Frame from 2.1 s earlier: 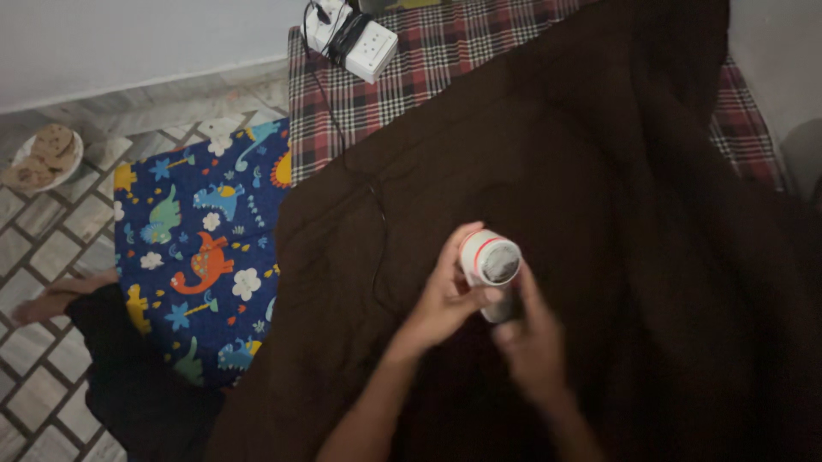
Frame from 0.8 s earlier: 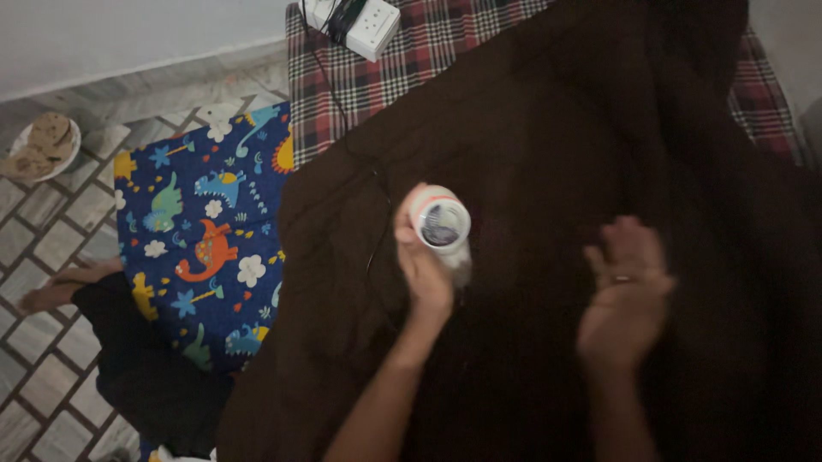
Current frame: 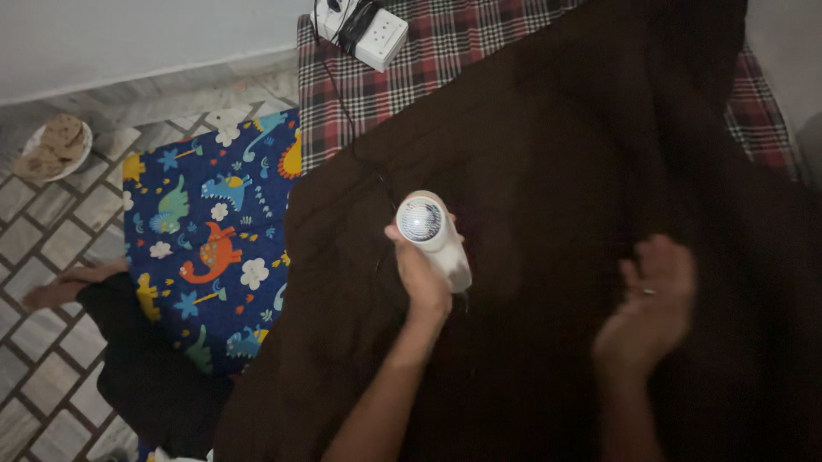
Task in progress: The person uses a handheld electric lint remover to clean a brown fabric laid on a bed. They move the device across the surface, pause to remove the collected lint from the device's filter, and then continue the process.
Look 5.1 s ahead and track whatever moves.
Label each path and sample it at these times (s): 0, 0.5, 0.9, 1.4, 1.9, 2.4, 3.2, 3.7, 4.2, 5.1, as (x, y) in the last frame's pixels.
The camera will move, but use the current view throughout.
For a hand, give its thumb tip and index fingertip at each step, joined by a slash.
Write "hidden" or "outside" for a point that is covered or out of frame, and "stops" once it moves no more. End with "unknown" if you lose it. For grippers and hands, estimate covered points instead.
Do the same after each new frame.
white and red electric lint remover: (433, 237) (482, 257) (417, 233) (467, 245) (500, 256) (488, 253) (464, 253) (476, 260) (461, 260) (420, 264)
clear plastic lint container: (450, 264) (490, 290) (434, 260) (477, 271) (506, 283) (500, 280) (551, 278) (555, 295) (525, 278) (306, 168)
left hand: (388, 229)/(428, 207) (441, 253)/(461, 220) (376, 230)/(395, 204) (428, 229)/(471, 223) (469, 240)/(504, 229) (458, 239)/(486, 225) (435, 227)/(471, 224) (470, 244)/(461, 236) (449, 230)/(445, 228) (294, 212)/(285, 179)
right hand: (682, 279)/(681, 250) (545, 301)/(539, 252) (714, 289)/(723, 263) (573, 276)/(555, 248) (492, 296)/(524, 265) (490, 301)/(512, 275) (541, 305)/(533, 270) (548, 316)/(535, 270) (532, 303)/(509, 270) (294, 206)/(305, 168)

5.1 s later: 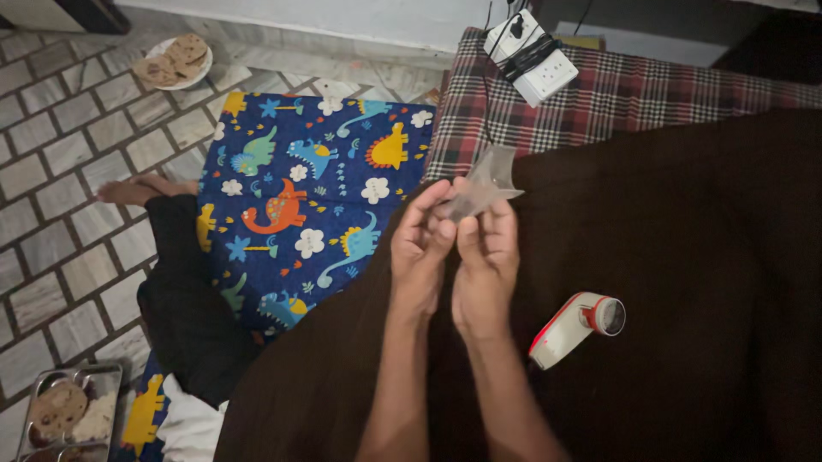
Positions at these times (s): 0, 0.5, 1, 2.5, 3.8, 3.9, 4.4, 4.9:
clear plastic lint container: (482, 186) (448, 178) (418, 181) (385, 180) (365, 142) (374, 144) (430, 157) (510, 176)
left hand: (452, 222)/(444, 184) (419, 215)/(419, 185) (399, 217)/(401, 188) (397, 222)/(405, 202) (434, 239)/(466, 223) (442, 232)/(470, 225) (436, 230)/(471, 227) (456, 231)/(523, 234)
right hand: (465, 219)/(479, 185) (469, 220)/(467, 203) (513, 197)/(523, 160) (382, 209)/(392, 169) (384, 167)/(376, 143) (408, 164)/(400, 145) (410, 165)/(409, 142) (504, 209)/(546, 183)

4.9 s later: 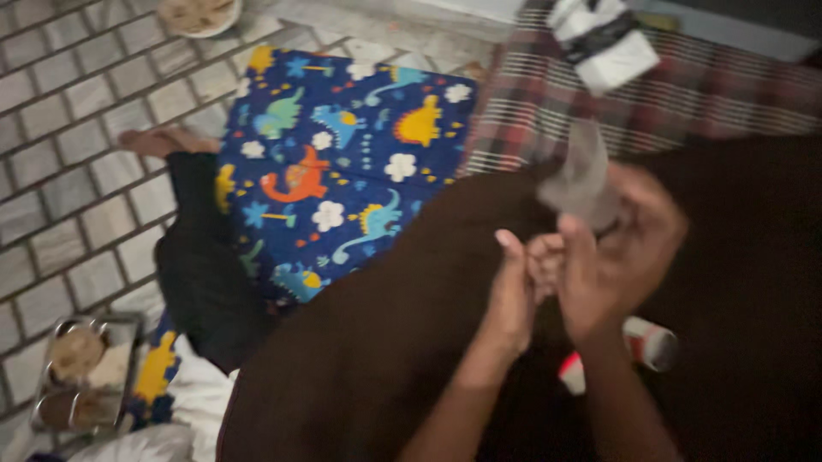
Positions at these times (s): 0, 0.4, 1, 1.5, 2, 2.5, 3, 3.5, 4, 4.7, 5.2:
white and red electric lint remover: (632, 346) (632, 346) (649, 360) (660, 367) (661, 342) (667, 334) (672, 329) (715, 362) (739, 388) (732, 394) (721, 377)
clear plastic lint container: (582, 180) (730, 407) (714, 402) (711, 401) (700, 396) (720, 413) (667, 400) (667, 403) (675, 404) (693, 416) (681, 398)
left hand: (501, 232)/(580, 245) (581, 260)/(598, 260) (627, 380)/(614, 308) (645, 375)/(637, 314) (639, 318)/(619, 284) (616, 305)/(619, 257) (612, 295)/(612, 254) (650, 336)/(653, 286) (670, 365)/(684, 317) (677, 395)/(693, 337) (686, 376)/(675, 310)
right hand: (567, 218)/(627, 194) (694, 432)/(746, 405) (715, 430)/(725, 387) (714, 426)/(723, 389) (682, 420)/(713, 392) (720, 440)/(723, 396) (642, 418)/(682, 403) (638, 419)/(695, 409) (645, 417)/(700, 409) (655, 414)/(710, 409) (653, 415)/(702, 391)

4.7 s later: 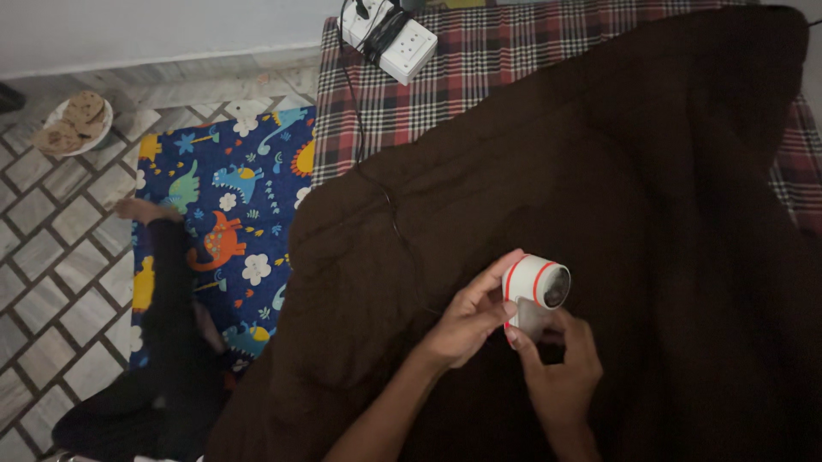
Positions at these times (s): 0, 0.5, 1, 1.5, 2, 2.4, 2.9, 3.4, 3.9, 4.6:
white and red electric lint remover: (533, 290) (517, 280) (514, 279) (532, 318) (591, 314) (665, 314) (670, 312) (642, 308) (625, 311) (456, 367)
clear plastic lint container: (536, 320) (521, 309) (518, 311) (527, 352) (575, 344) (643, 337) (651, 333) (625, 328) (613, 332) hidden
black power cord: (397, 234) (397, 234) (397, 234) (397, 234) (405, 268) (409, 269) (403, 268) (399, 264) (382, 265) (372, 272)
left hand: (514, 308)/(518, 255) (508, 290)/(497, 239) (498, 287)/(493, 236) (509, 313)/(526, 262) (527, 348)/(542, 308) (509, 359)/(525, 353) (464, 369)/(474, 363) (443, 343)/(447, 338) (422, 334)/(429, 329) (402, 339)/(403, 342)
right hand: (512, 332)/(548, 308) (511, 333)/(536, 296) (511, 340)/(532, 308) (562, 333)/(513, 324) (597, 331)/(567, 304) (659, 317)/(683, 280) (680, 315)/(679, 284) (661, 315)/(643, 280) (642, 316)/(622, 286) (459, 395)/(452, 332)

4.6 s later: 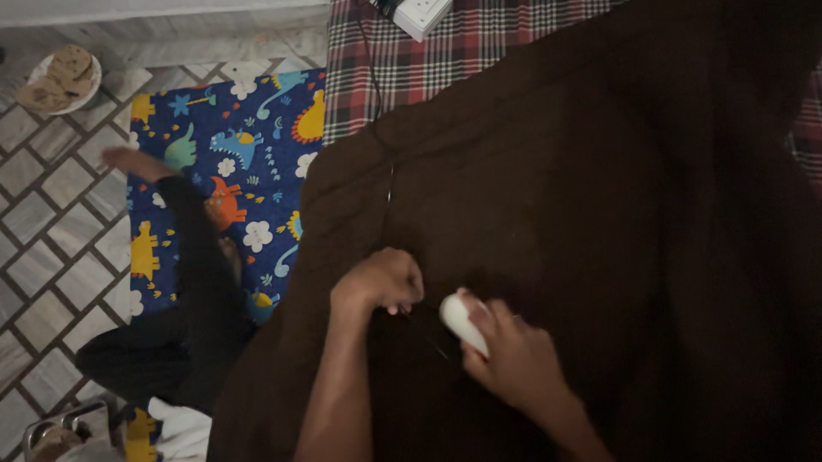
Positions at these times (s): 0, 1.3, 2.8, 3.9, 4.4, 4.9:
white and red electric lint remover: (467, 323) (576, 230) (500, 289) (420, 334) (516, 367) (521, 360)
black power cord: (387, 228) (387, 213) (382, 213) (381, 209) (393, 224) (415, 209)
left hand: (414, 296)/(415, 299) (450, 283)/(456, 285) (420, 271)/(426, 272) (411, 274)/(425, 266) (451, 295)/(454, 295) (464, 294)/(473, 292)
right hand: (470, 350)/(465, 290) (571, 244)/(598, 207) (492, 312)/(514, 263) (423, 362)/(431, 313) (510, 389)/(533, 341) (514, 378)/(543, 337)

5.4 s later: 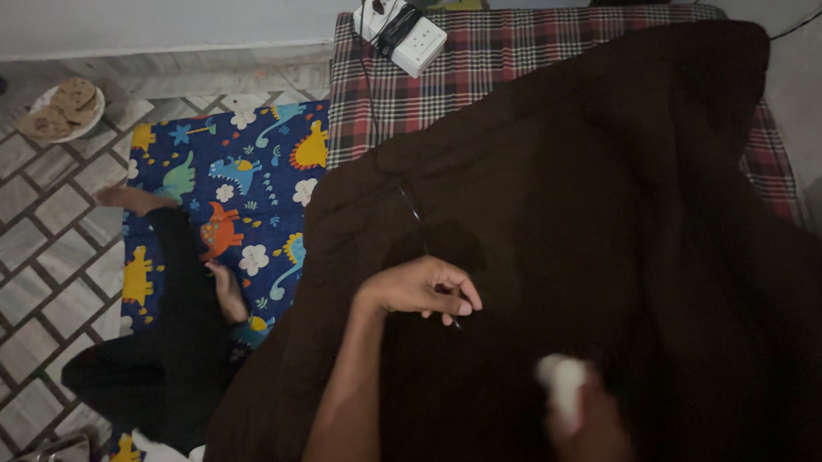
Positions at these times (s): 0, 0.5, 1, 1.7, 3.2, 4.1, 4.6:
white and red electric lint remover: (565, 388) (582, 379) (578, 363) (541, 382) (669, 384) (636, 373) (542, 412)
black power cord: (423, 231) (426, 223) (429, 223) (426, 229) (481, 146) stops
left hand: (468, 310)/(476, 307) (460, 303)/(469, 304) (460, 303)/(467, 303) (467, 313)/(473, 310) (557, 316)/(576, 288) (496, 322)/(515, 271) (458, 294)/(472, 243)
right hand: (557, 406)/(592, 367) (567, 393)/(606, 356) (557, 380)/(594, 344) (536, 410)/(561, 365) (655, 405)/(685, 364) (622, 392)/(654, 357) (547, 447)/(556, 400)

